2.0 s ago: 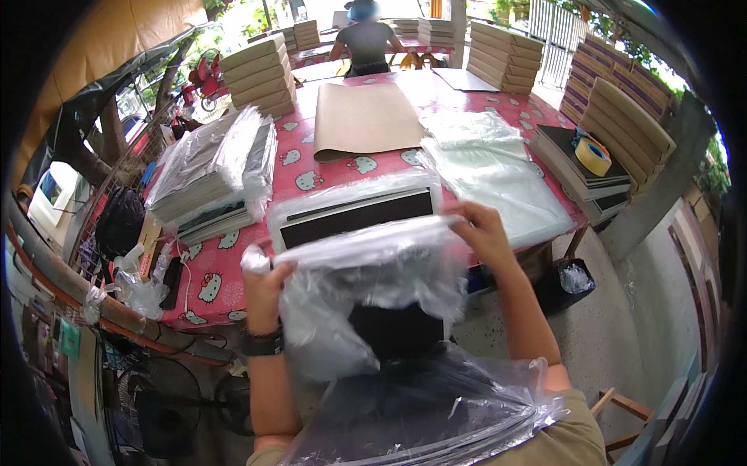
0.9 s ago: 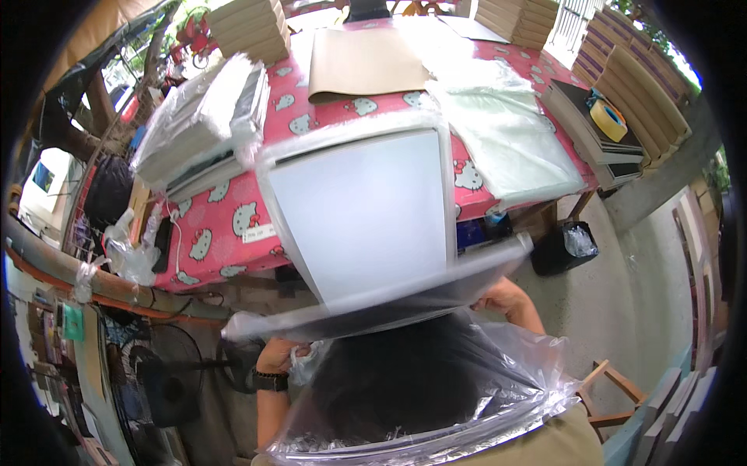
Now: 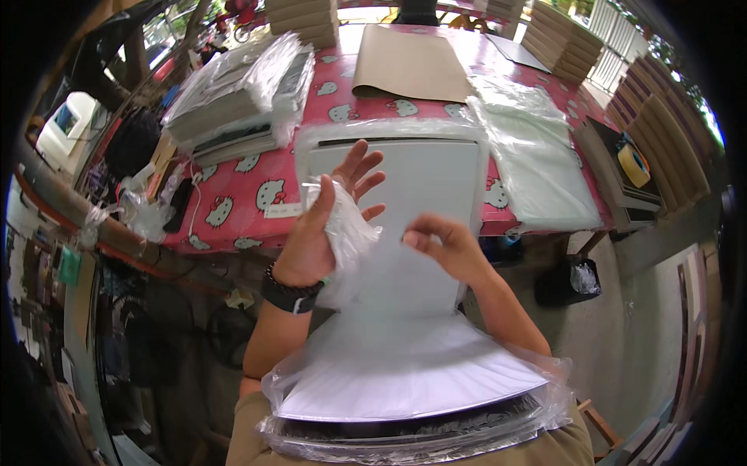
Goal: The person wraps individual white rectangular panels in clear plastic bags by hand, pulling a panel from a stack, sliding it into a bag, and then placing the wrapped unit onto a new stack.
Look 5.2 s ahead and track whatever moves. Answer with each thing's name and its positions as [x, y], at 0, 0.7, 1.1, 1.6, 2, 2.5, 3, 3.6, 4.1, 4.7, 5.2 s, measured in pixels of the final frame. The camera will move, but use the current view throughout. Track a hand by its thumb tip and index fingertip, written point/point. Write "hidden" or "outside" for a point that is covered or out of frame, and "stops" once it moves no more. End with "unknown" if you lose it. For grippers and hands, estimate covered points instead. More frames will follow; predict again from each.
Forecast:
bunch of clear plastic bags: [347, 239] [383, 261] [387, 254] [370, 270] [267, 281] [328, 303] [292, 253] [305, 255] [314, 256] [300, 315] [293, 304]
black and white panel: [409, 204] [409, 204] [409, 204] [409, 204] [409, 204] [409, 204] [409, 204] [409, 204] [400, 220] [400, 249] [400, 347]
clear plastic bag: hidden hidden hidden [406, 240] [532, 238] [384, 279] [426, 273] [356, 318] [403, 220] [399, 237] [402, 360]
left hand: [322, 173]/[364, 147] [391, 219]/[389, 213] [399, 217]/[390, 214] [368, 226]/[378, 222] [184, 252]/[180, 242] [286, 232]/[317, 226] [273, 284]/[292, 266] [288, 300]/[301, 267] [314, 178]/[315, 150] [304, 270]/[307, 262] [323, 298]/[321, 295]
right hand: [406, 247]/[403, 239] [409, 217]/[413, 214] [410, 209]/[416, 212] [420, 211]/[413, 213] [615, 206]/[607, 203] [452, 330]/[453, 321] [521, 214]/[499, 217] [514, 347]/[481, 352] [485, 175]/[485, 150] [491, 254]/[482, 244] [473, 285]/[474, 279]

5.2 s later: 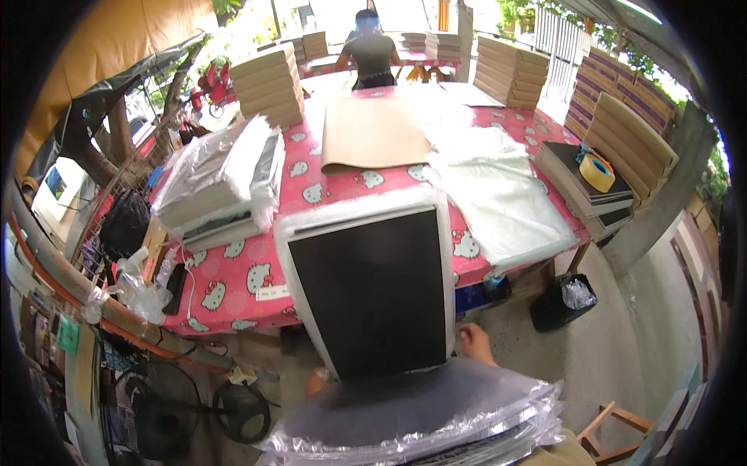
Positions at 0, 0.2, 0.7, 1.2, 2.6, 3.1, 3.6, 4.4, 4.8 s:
bunch of clear plastic bags: [292, 377] [289, 374] [340, 330] [371, 324] [380, 333] [364, 329] [370, 290] [372, 337] [316, 362]
black and white panel: [403, 402] [405, 410] [414, 415] stops
clear plastic bag: [406, 414] [410, 421] [424, 422] stops
left hand: [322, 369]/[319, 366] [270, 327]/[271, 328] [329, 283]/[355, 263] [360, 300]/[362, 296] [354, 302]/[354, 297] [333, 292]/[345, 287] [352, 282]/[363, 285] [346, 317]/[358, 322] [297, 321]/[310, 319]
right hand: [462, 332]/[461, 326] [499, 341]/[447, 350] [391, 317]/[388, 306] [395, 296]/[395, 291] [397, 300]/[400, 292] [399, 289]/[402, 284] [390, 270]/[393, 264] [386, 289]/[381, 295] [481, 233]/[474, 231]

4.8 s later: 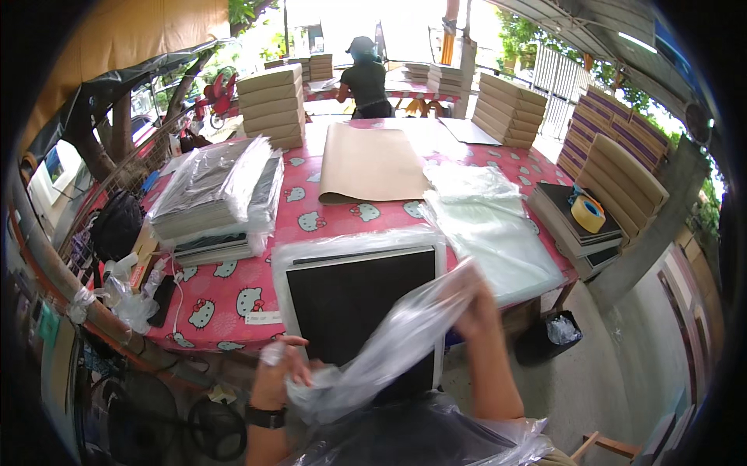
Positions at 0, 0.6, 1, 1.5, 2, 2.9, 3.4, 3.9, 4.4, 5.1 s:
bunch of clear plastic bags: [306, 390] [255, 374] hidden hidden hidden hidden hidden hidden [314, 377] [347, 352]
black and white panel: [356, 309] [356, 309] [356, 309] [356, 309] [356, 309] [378, 362] [377, 375] [393, 457] [401, 450] [401, 450]
clear plastic bag: [403, 332] [385, 398] [358, 380] [349, 385] [346, 378] [392, 350] [377, 373] [400, 465] [401, 456] [401, 456]
left hand: [290, 349]/[302, 348] [345, 393]/[356, 386] [234, 350]/[267, 327] [238, 345]/[268, 332] [268, 365]/[266, 355] [263, 350]/[266, 336] [316, 406]/[313, 402] [291, 391]/[285, 388] [319, 346]/[330, 318] [352, 352]/[352, 345]
right hand: [477, 275]/[470, 273] [385, 369]/[381, 359] [474, 390]/[463, 395] [421, 405]/[398, 393] [468, 396]/[434, 395] [465, 309]/[458, 309] [441, 391]/[436, 388] [430, 436]/[387, 440] [351, 364]/[350, 352] [372, 344]/[374, 340]

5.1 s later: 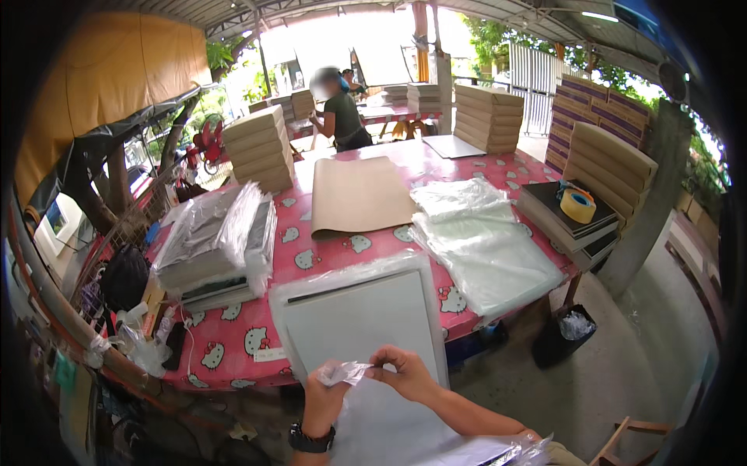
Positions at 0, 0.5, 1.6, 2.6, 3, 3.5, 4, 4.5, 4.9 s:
bunch of clear plastic bags: [347, 379] [348, 385] [268, 379] [259, 348] [303, 391] [302, 429] [309, 422] [310, 429] [311, 433]
black and white panel: [362, 326] [362, 326] [362, 326] [362, 326] [364, 354] [367, 366] [369, 371] [390, 429] [408, 456]
clear plastic bag: hidden hidden [427, 346] [378, 372] [365, 359] [363, 351] [365, 341] [388, 427] [409, 461]
left hand: [352, 378]/[351, 372] [354, 377]/[356, 368] [318, 361]/[313, 356] [284, 361]/[271, 332] [282, 339]/[279, 311] [289, 374]/[296, 376] [293, 377]/[294, 373] [329, 444]/[332, 442] [328, 436]/[330, 440]
right hand: [370, 369]/[371, 364] [372, 368]/[372, 365] [376, 363]/[369, 355] [464, 340]/[465, 340] [435, 303]/[426, 282] [443, 334]/[436, 334] [455, 348]/[446, 345] [447, 402]/[443, 401] [453, 399]/[447, 396]

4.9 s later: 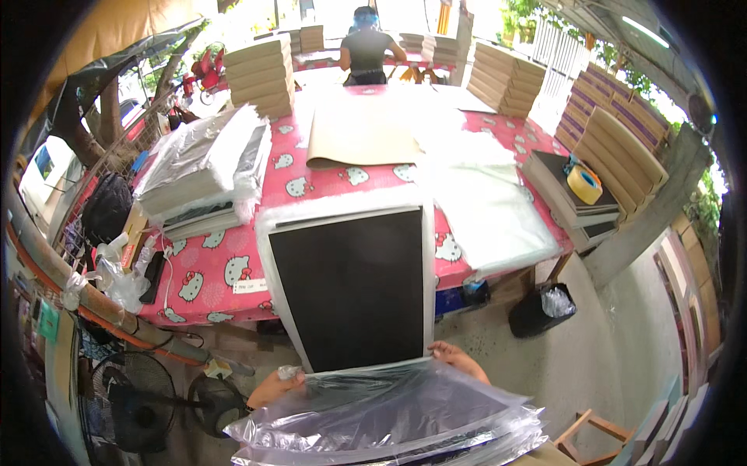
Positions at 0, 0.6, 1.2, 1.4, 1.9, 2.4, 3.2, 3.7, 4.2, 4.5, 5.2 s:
bunch of clear plastic bags: [288, 374] [241, 351] [328, 335] [333, 331] [295, 326] [317, 308] [334, 307] [331, 324] [242, 346] [241, 323] [258, 377]
clear plastic bag: hidden hidden hidden hidden hidden hidden hidden [339, 277] [444, 291] [349, 329] [336, 327]
left hand: [305, 378]/[307, 383] [241, 333]/[240, 328] [357, 332]/[375, 319] [352, 330]/[369, 324] [305, 298]/[318, 283] [327, 281]/[321, 248] [332, 290]/[336, 286] [323, 291]/[336, 295] [181, 314]/[193, 315] [368, 340]/[363, 321] [215, 317]/[238, 291]
right hand: [435, 352]/[430, 348] [436, 374]/[405, 368] [488, 315]/[484, 300] [646, 367]/[641, 362] [650, 347]/[651, 341] [329, 302]/[323, 287] [355, 282]/[360, 283] [364, 266]/[367, 275] [518, 223]/[503, 222] [348, 296]/[344, 288] [451, 349]/[424, 343]

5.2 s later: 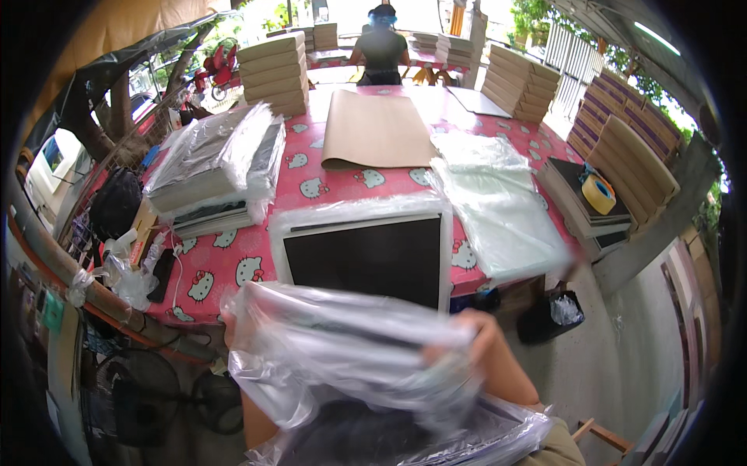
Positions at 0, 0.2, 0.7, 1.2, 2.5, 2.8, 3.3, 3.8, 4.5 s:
bunch of clear plastic bags: [268, 384] [292, 349] [260, 331] hidden [359, 295] [356, 297] [363, 295] [375, 309] [364, 303]
black and white panel: [365, 266] [376, 309] [387, 333] [371, 342] [385, 429] stops
clear plastic bag: [362, 347] [379, 293] [390, 325] [371, 337] [390, 431] stops
left hand: [224, 323]/[248, 297] [286, 278]/[272, 241] [268, 300]/[265, 289] [308, 369]/[307, 364] [364, 279]/[368, 262] [364, 276]/[366, 264] [369, 287]/[374, 276] [364, 287]/[368, 277] [370, 293]/[373, 289]
right hand: [466, 360]/[439, 353] [458, 261]/[453, 233] [475, 273]/[475, 275] [458, 352]/[452, 346] [377, 280]/[377, 279] [372, 294]/[375, 291] [376, 295]/[385, 286] [382, 307]/[385, 301] [391, 290]/[394, 289]

